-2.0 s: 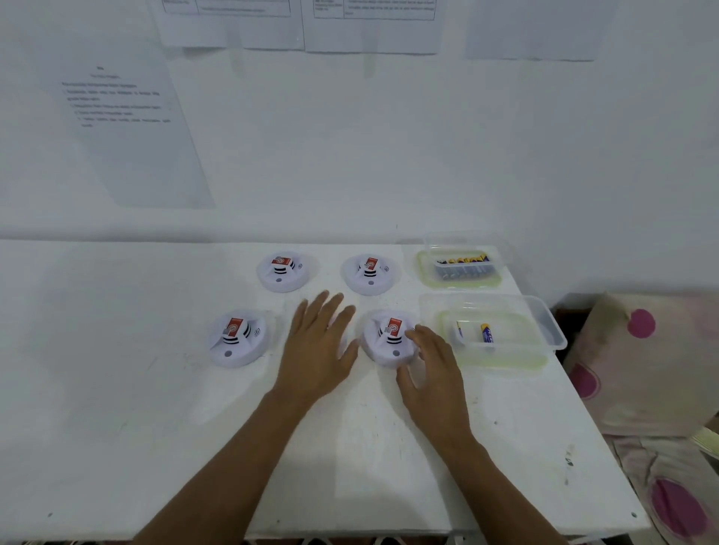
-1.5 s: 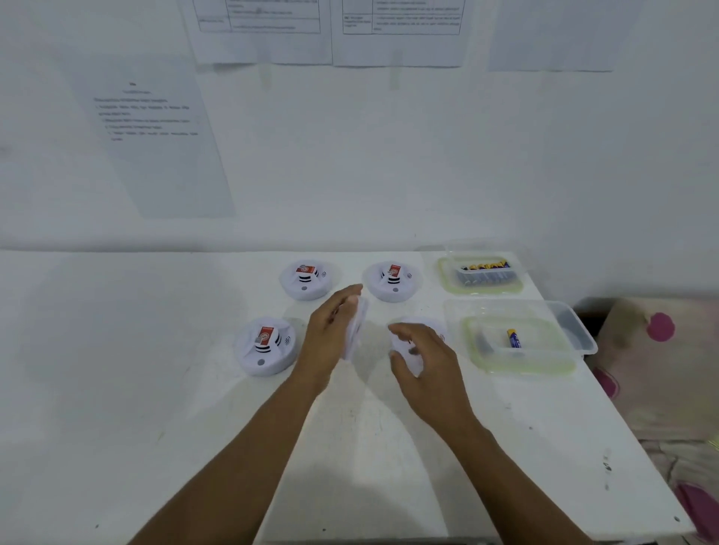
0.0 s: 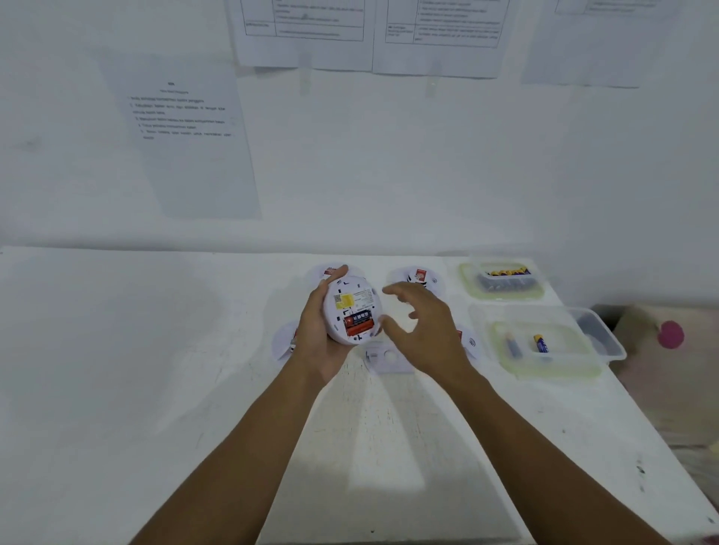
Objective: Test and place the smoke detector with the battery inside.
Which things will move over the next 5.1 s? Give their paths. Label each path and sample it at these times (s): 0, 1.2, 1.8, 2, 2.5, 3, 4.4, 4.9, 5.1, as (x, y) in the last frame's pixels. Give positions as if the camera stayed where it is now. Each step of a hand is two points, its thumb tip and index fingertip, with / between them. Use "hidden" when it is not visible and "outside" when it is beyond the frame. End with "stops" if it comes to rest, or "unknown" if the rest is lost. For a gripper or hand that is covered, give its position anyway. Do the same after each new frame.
white round smoke detector: (353, 310) (443, 303) (477, 305) (479, 303) (475, 298) (498, 296) (469, 277) (460, 269) (459, 267)
dark battery with red end: (357, 318) (508, 303) (523, 344) stops
red battery: (359, 328) (443, 320) (474, 323) (477, 320) (473, 316) (501, 309) (532, 349) stops
left hand: (335, 281)/(352, 269) (429, 274)/(436, 265) (468, 278)/(469, 267) (464, 276)/(472, 264) (454, 273)/(467, 257) (478, 270)/(490, 253) (455, 254)/(463, 243) (443, 246)/(455, 237) (441, 246)/(455, 236)
right hand: (381, 316)/(384, 291) (512, 290)/(511, 286) (547, 314)/(535, 315) (522, 311)/(519, 313) (499, 308)/(495, 310) (528, 293)/(530, 292) (497, 267)/(492, 265) (485, 275)/(483, 274) (490, 273)/(490, 268)

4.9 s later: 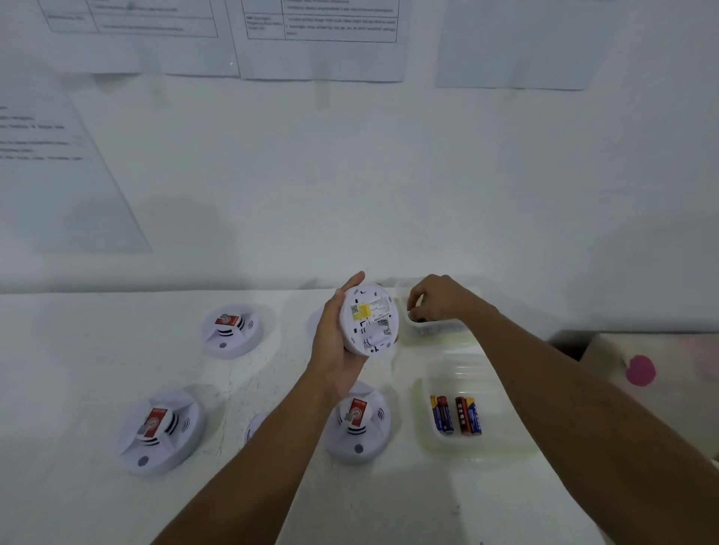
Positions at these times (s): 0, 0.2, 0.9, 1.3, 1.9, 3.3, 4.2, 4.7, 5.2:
white round smoke detector: (368, 320) (369, 318) (361, 300) (354, 309) (359, 316) (183, 390) (226, 404) (229, 405) (235, 400)
white mounting plate: (256, 428) (256, 428) (256, 428) hidden hidden (269, 438) (258, 385) (251, 394) hidden
black and silver battery: hidden hidden (374, 317) (363, 326) (368, 333) (193, 416) hidden hidden hidden
black and silver battery: hidden hidden hidden hidden (410, 291) (191, 402) hidden hidden hidden
left hand: (346, 294)/(365, 279) (345, 293)/(365, 278) (337, 279)/(353, 264) (331, 284)/(345, 267) (336, 288)/(352, 273) (145, 361)/(194, 335) (212, 363)/(243, 371) (201, 368)/(234, 343) (204, 366)/(225, 349)
right hand: (413, 317)/(412, 315) (418, 315)/(418, 310) (390, 322)/(385, 308) (419, 310)/(418, 303) (420, 291)/(421, 284) (249, 470)/(251, 405) (221, 406)/(245, 368) (212, 405)/(240, 377) (248, 402)/(256, 362)

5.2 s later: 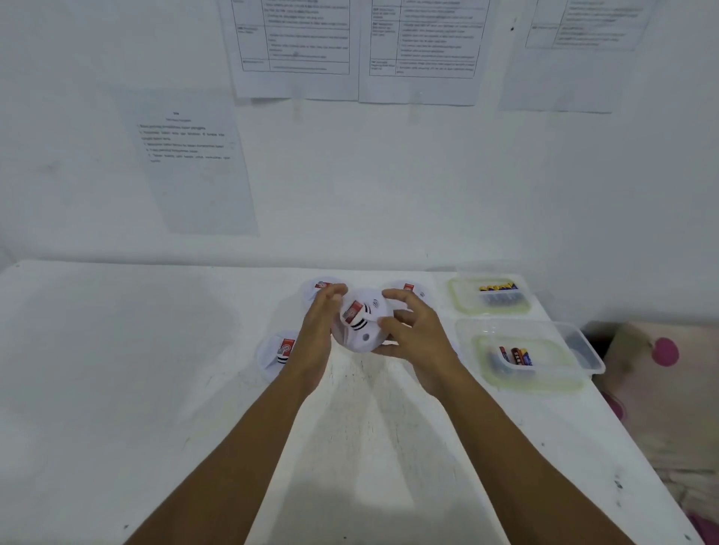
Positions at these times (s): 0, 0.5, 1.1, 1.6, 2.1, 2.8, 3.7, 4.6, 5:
white round smoke detector: (364, 320) (368, 347) (366, 377) stops
left hand: (345, 294)/(350, 289) (356, 353)/(353, 325) (354, 384)/(353, 354) stops
right hand: (378, 318)/(380, 294) (366, 366)/(378, 327) (365, 398)/(379, 359) (367, 396)/(379, 359) (382, 385)/(382, 357) stops

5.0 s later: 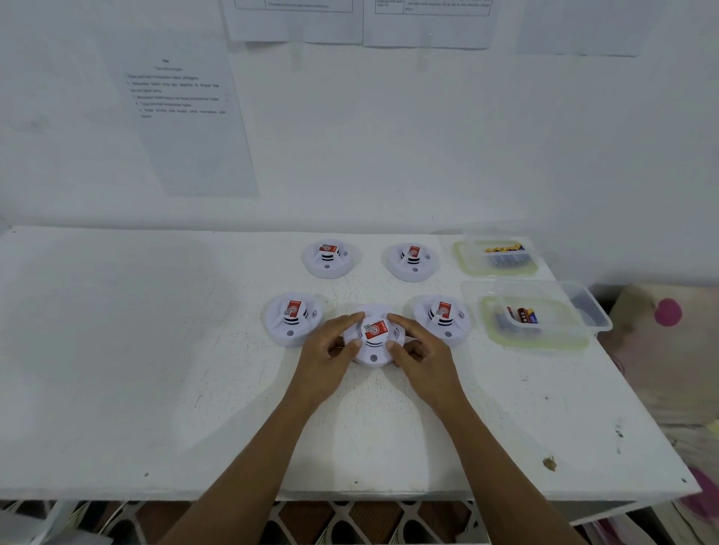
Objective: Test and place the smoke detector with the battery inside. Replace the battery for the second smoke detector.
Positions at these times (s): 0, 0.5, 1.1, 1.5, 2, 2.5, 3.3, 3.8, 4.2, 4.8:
white round smoke detector: (293, 318) (293, 318) (293, 318) (293, 318) (304, 314) (288, 303) (256, 311) (231, 300) (251, 291) (342, 292)
white mounting plate: hidden hidden hidden hidden hidden (301, 305) (281, 312) (310, 322) (301, 332) (301, 332)
black and silver battery: hidden hidden hidden hidden hidden hidden hidden (241, 307) (263, 300) (351, 302)
black and silver battery: hidden hidden hidden hidden hidden hidden hidden (238, 315) (260, 308) (353, 311)
left hand: (358, 339)/(360, 314) (357, 339)/(360, 314) (369, 358)/(359, 317) (366, 351)/(359, 317) (329, 325)/(319, 305) (287, 273)/(299, 286) (263, 279)/(278, 274) (211, 274)/(237, 265) (243, 267)/(265, 255) (338, 264)/(356, 264)
right hand: (391, 343)/(391, 317) (390, 344)/(391, 317) (375, 358)/(385, 323) (384, 352)/(388, 325) (389, 350)/(388, 325) (309, 323)/(308, 304) (259, 331)/(283, 293) (319, 303)/(306, 306) (271, 295)/(278, 269) (331, 310)/(355, 275)

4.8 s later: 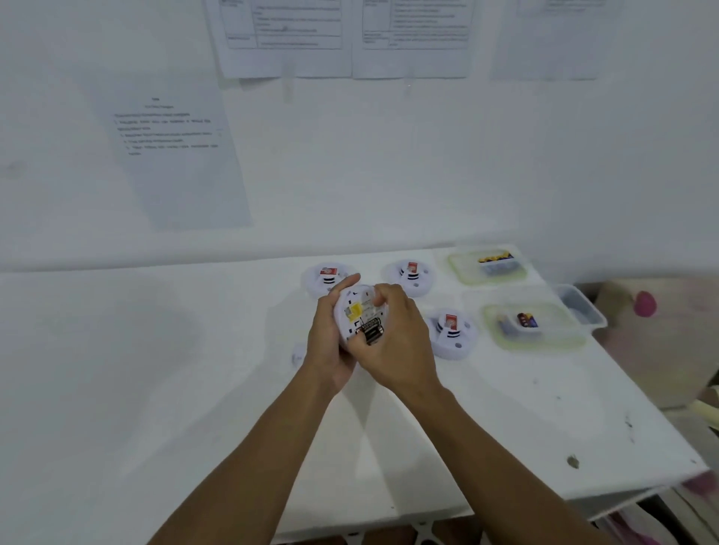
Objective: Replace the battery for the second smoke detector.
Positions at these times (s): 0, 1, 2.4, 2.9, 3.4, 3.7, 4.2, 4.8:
white round smoke detector: (362, 316) (514, 305) (513, 280) (515, 278) (495, 264) (477, 255) (459, 249) (456, 238)
black and silver battery: (371, 325) (558, 317) (540, 323) stops
black and silver battery: (374, 334) (515, 322) (546, 289) (546, 322) stops
blue and yellow battery: hidden hidden hidden hidden hidden hidden (485, 240) (463, 251)
left hand: (353, 288)/(367, 286) (490, 278)/(493, 267) (483, 255)/(495, 247) (485, 253)/(498, 246) (466, 242)/(481, 235) (450, 234)/(466, 229) (431, 232)/(446, 226) (430, 221)/(445, 215)
right hand: (351, 335)/(371, 298) (545, 303)/(547, 303) (548, 283)/(557, 279) (541, 313)/(543, 310) (522, 252)/(521, 248) (494, 259)/(491, 253) (484, 232)/(482, 230) (476, 257)/(465, 249)

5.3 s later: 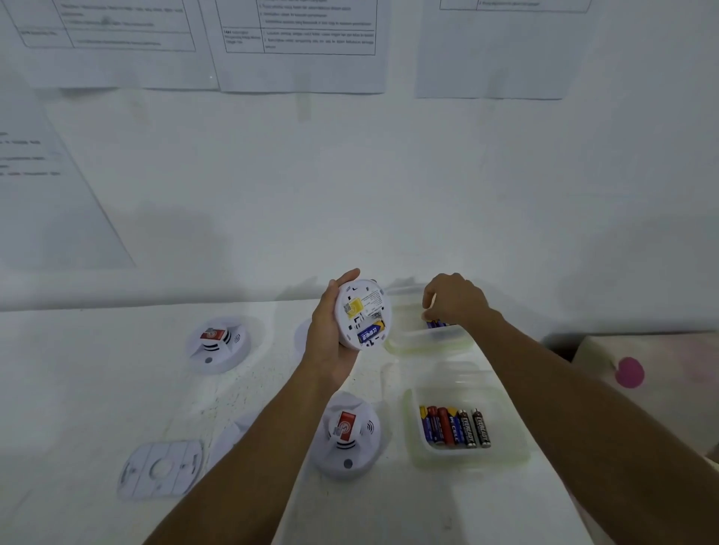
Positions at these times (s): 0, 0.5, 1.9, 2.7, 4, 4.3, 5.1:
white round smoke detector: (363, 314) (357, 310) (118, 418) (63, 408) (98, 411) (102, 413) (107, 415)
white mounting plate: (161, 469) (161, 469) (161, 469) (185, 411) (110, 411) (109, 413) hidden
blue and yellow battery: (371, 330) (365, 327) (132, 442) (79, 430) hidden hidden hidden
blue and yellow battery: hidden (410, 294) (127, 429) (73, 417) hidden hidden hidden
left hand: (336, 286)/(360, 276) (329, 280)/(352, 270) (72, 383)/(118, 364) (12, 378)/(57, 358) (74, 368)/(113, 349) (78, 377)/(111, 350) (86, 428)/(96, 378)
right hand: (428, 319)/(427, 310) (414, 285)/(410, 282) (184, 450)/(192, 413) (168, 404)/(169, 381) (54, 420)/(106, 382) (45, 419)/(112, 377) (117, 419)/(132, 377)

